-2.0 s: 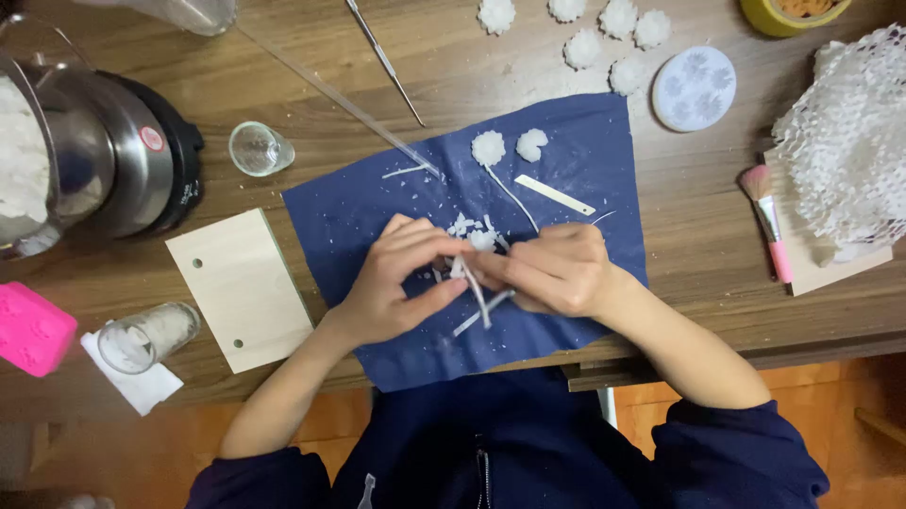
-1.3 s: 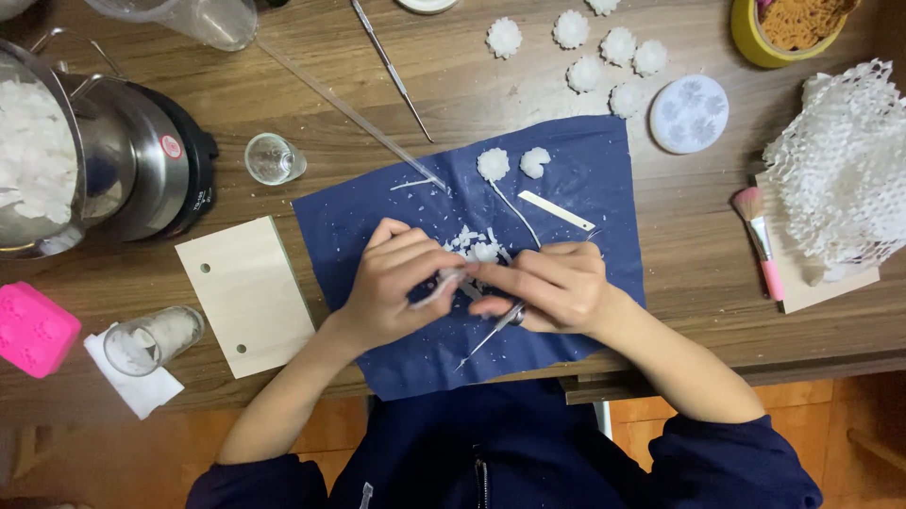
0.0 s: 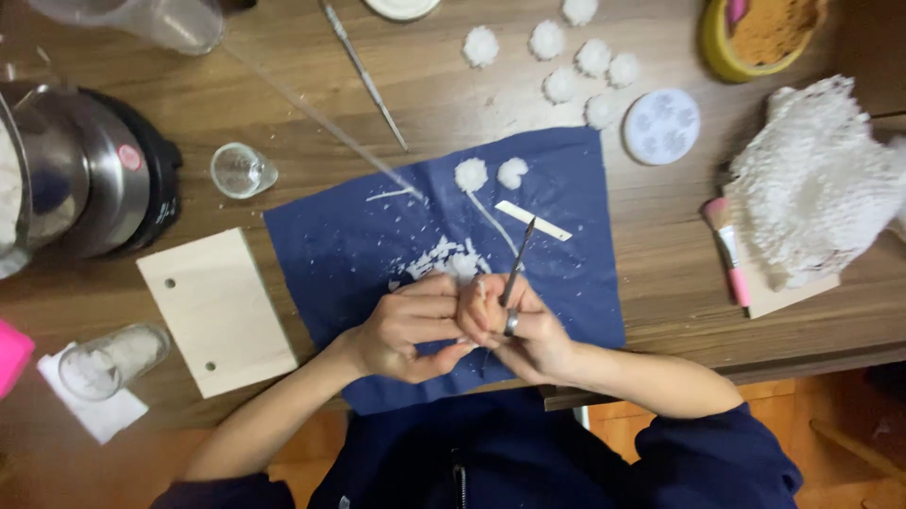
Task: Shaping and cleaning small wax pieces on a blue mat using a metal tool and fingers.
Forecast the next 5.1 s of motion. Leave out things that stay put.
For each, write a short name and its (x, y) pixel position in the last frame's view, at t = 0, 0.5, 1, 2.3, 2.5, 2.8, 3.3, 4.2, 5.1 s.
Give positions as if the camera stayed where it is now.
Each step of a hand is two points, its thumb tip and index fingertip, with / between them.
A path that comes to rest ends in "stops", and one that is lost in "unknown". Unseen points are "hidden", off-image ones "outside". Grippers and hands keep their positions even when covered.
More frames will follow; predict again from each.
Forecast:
metal sculpting tool: (512, 277) (508, 221) (525, 229) (556, 272) stops
small white wax piece: (464, 339) (378, 258) (355, 305) (422, 381) (431, 369) (440, 344) (476, 372) (479, 401) (446, 383)
short curved white wick: (480, 288) (387, 216) (371, 328) (449, 377) (457, 360) (468, 339) (495, 367) hidden (460, 398)
left hand: (478, 339)/(465, 349) (369, 252)/(385, 270) (358, 305)/(370, 292) (456, 368)/(426, 385) (474, 366)/(431, 365) (452, 347)/(437, 346) (496, 404)/(473, 358) (486, 422)/(492, 415) (446, 395)/(467, 390)
right hand: (485, 294)/(483, 322) (537, 218)/(470, 184) (528, 239)/(517, 206) (466, 384)/(479, 376) (469, 353)/(480, 348) (495, 322)/(497, 320) (487, 368)/(494, 361) (512, 384)/(518, 400) (477, 411)/(465, 436)

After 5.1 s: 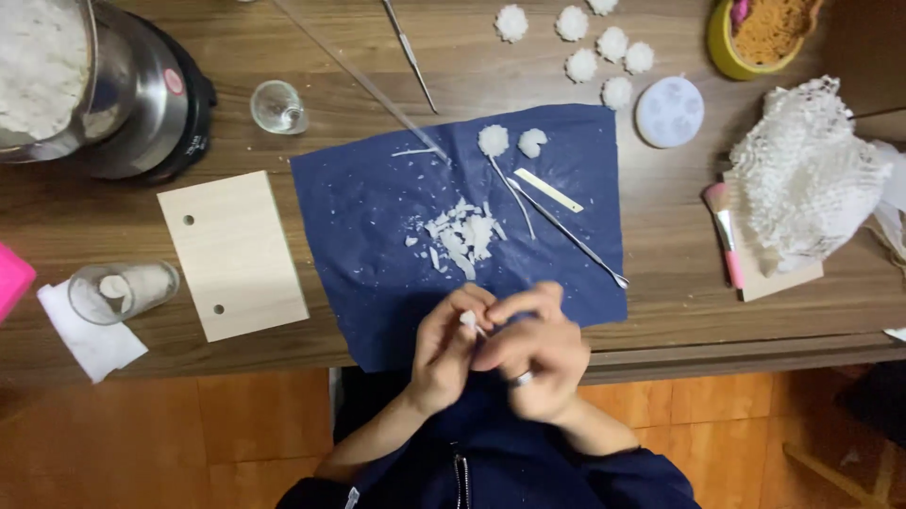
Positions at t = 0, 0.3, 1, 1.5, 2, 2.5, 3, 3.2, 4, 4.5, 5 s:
small white wax piece: (467, 320) (476, 380) (472, 414) (499, 290) (480, 252) (462, 217) (445, 183) (453, 177) (474, 186) (415, 229) hidden
short curved white wick: (481, 332) hidden hidden hidden hidden hidden (524, 155) (557, 145) (527, 140) (509, 137) (509, 137)
left hand: (469, 326)/(485, 331) (472, 380)/(477, 369) (473, 421)/(477, 422) (503, 296)/(510, 316) (487, 241)/(497, 266) (490, 246)/(484, 274) (447, 191)/(469, 165) (456, 186)/(463, 176) (469, 179)/(475, 175) (427, 257)/(425, 205) (454, 264)/(463, 225)
right hand: (499, 340)/(484, 368) (518, 396)/(515, 418) (516, 419)/(486, 411) (520, 311)/(505, 248) (532, 256)/(487, 241) (487, 209)/(479, 237) (546, 147)/(531, 144) (551, 144)/(546, 131) (479, 201)/(480, 182) (487, 319)/(497, 217) (473, 267)/(471, 233)

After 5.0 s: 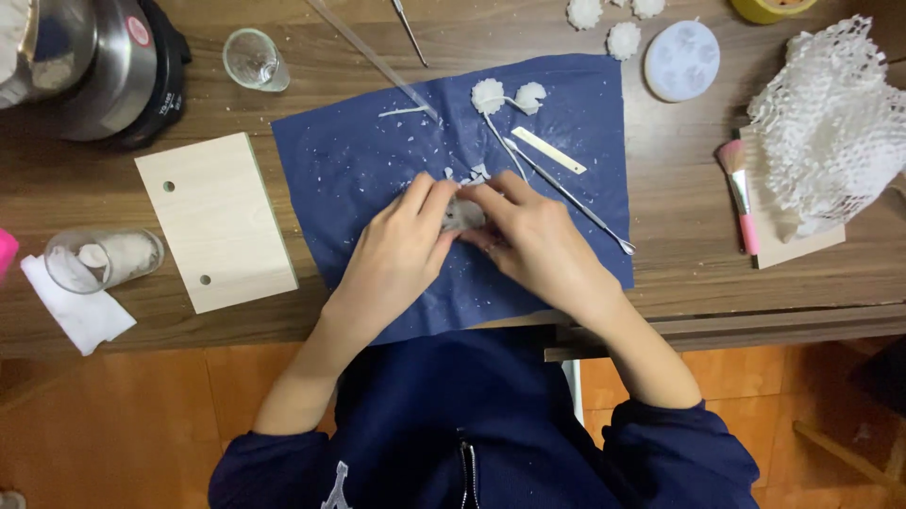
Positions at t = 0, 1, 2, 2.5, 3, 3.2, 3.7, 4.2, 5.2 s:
metal sculpting tool: (568, 195) (552, 183) (521, 237) (464, 272) (434, 257) (427, 257) (420, 254) (418, 252) (430, 258)
wax-coated wick piece: hidden (406, 241) (393, 234) (393, 248) (399, 257) (396, 260) (398, 262) (399, 249) (408, 244)
left hand: (448, 236)/(456, 193) (409, 241)/(406, 243) (393, 241)/(392, 237) (396, 247)/(397, 254) (399, 244)/(398, 268) (399, 244)/(398, 264) (403, 248)/(401, 263) (397, 242)/(395, 267) (397, 250)/(402, 265)
right hand: (467, 238)/(464, 202) (553, 206)/(568, 196) (537, 254)/(537, 241) (506, 306)/(473, 264) (492, 294)/(449, 245) (497, 293)/(442, 248) (474, 291)/(439, 254) (472, 286)/(437, 253) (489, 301)/(443, 252)

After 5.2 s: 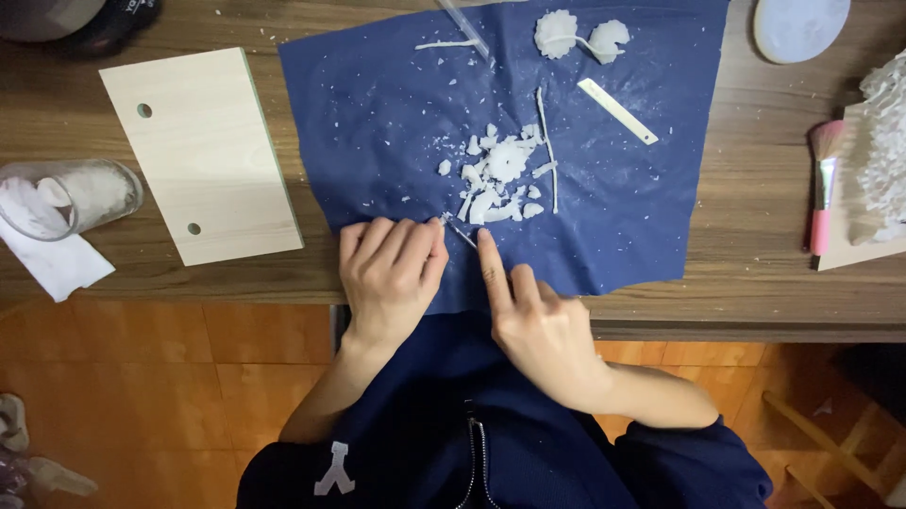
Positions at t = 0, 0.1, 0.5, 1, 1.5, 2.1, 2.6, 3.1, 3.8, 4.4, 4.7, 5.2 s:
metal sculpting tool: (467, 240) (466, 241) (464, 241) (491, 243) (516, 252) (549, 232) (497, 247) (472, 239) (470, 248) (460, 249) stops
wax-coated wick piece: (443, 219) (443, 220) (441, 219) (423, 239) (457, 212) (465, 196) (444, 223) (428, 232) (438, 221) stops
left hand: (429, 224)/(432, 242) (436, 230)/(439, 233) (435, 233)/(438, 237) (425, 233)/(431, 221) (479, 229)/(485, 224) (461, 213)/(474, 202) (436, 225)/(440, 214) (429, 221)/(432, 227) (430, 215)/(433, 233) (430, 216)/(431, 239) stops
right hand: (524, 294)/(482, 234) (518, 291)/(483, 235) (507, 283)/(479, 236) (538, 279)/(501, 237) (557, 274)/(533, 249) (576, 249)/(560, 225) (542, 287)/(517, 251) (524, 288)/(489, 246) (522, 280)/(491, 247) (507, 284)/(480, 254) (496, 280)/(476, 251) (493, 274)/(474, 246)

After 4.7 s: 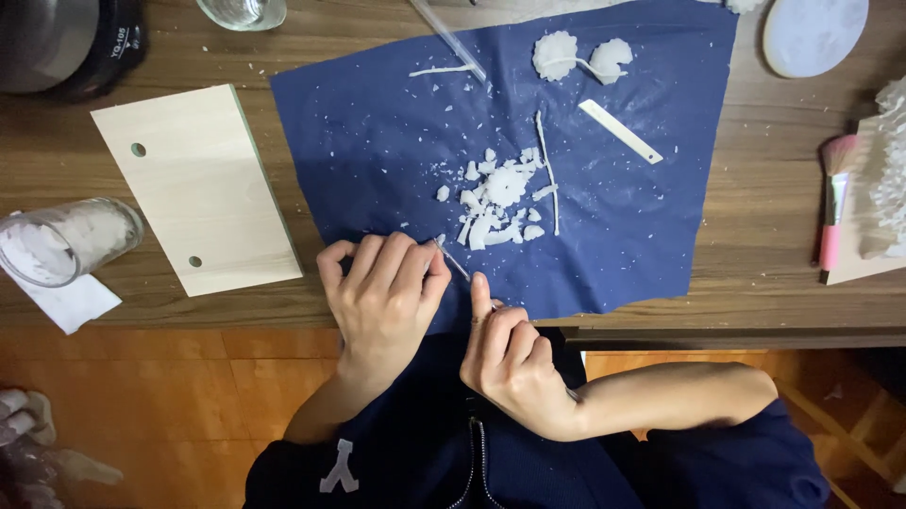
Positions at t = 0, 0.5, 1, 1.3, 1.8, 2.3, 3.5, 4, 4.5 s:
metal sculpting tool: (460, 269) (460, 265) (461, 265) (470, 257) (504, 252) (534, 275) (500, 285) (497, 284) (496, 278)
wax-coated wick piece: (437, 242) (438, 239) (437, 240) (430, 250) (427, 246) (410, 253) (431, 247) stops
left hand: (427, 238)/(428, 263) (425, 236)/(427, 263) (437, 243)/(433, 261) (432, 247)/(422, 253) (432, 240)/(433, 246) (418, 239)/(415, 249) (428, 233)/(430, 256) (432, 231)/(429, 261) (433, 230)/(423, 265)
right hand: (498, 302)/(477, 274) (495, 294)/(476, 268) (495, 292)/(475, 264) (541, 287)/(487, 249) (567, 285)/(517, 245) (568, 284)/(507, 238) (542, 294)/(479, 261) (528, 298)/(480, 257) (522, 293)/(475, 249)

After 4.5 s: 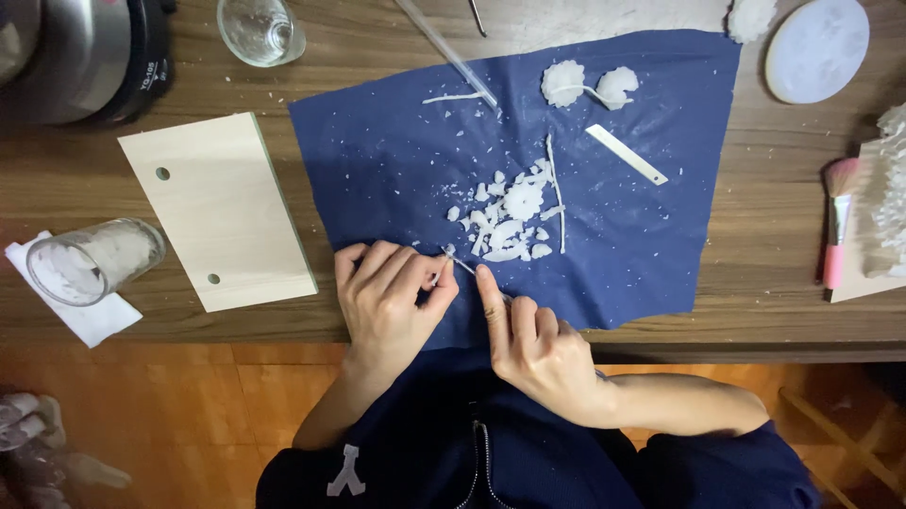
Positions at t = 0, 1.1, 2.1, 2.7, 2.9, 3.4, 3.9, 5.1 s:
metal sculpting tool: (504, 296) (508, 272) (507, 306) (503, 297) (503, 296) (504, 292) (480, 258) (527, 311)
left hand: (443, 249)/(433, 283) (441, 272)/(439, 277) (448, 256)/(444, 274) (452, 251)/(444, 277) (454, 253)/(448, 274) (448, 259)/(449, 266) (440, 265)/(448, 262) (451, 273)/(444, 270)
right hand: (529, 311)/(483, 267) (561, 314)/(523, 270) (521, 317)/(484, 281) (520, 307)/(481, 273) (512, 303)/(479, 271) (514, 303)/(481, 270) (547, 302)/(499, 257) (542, 323)/(502, 285)

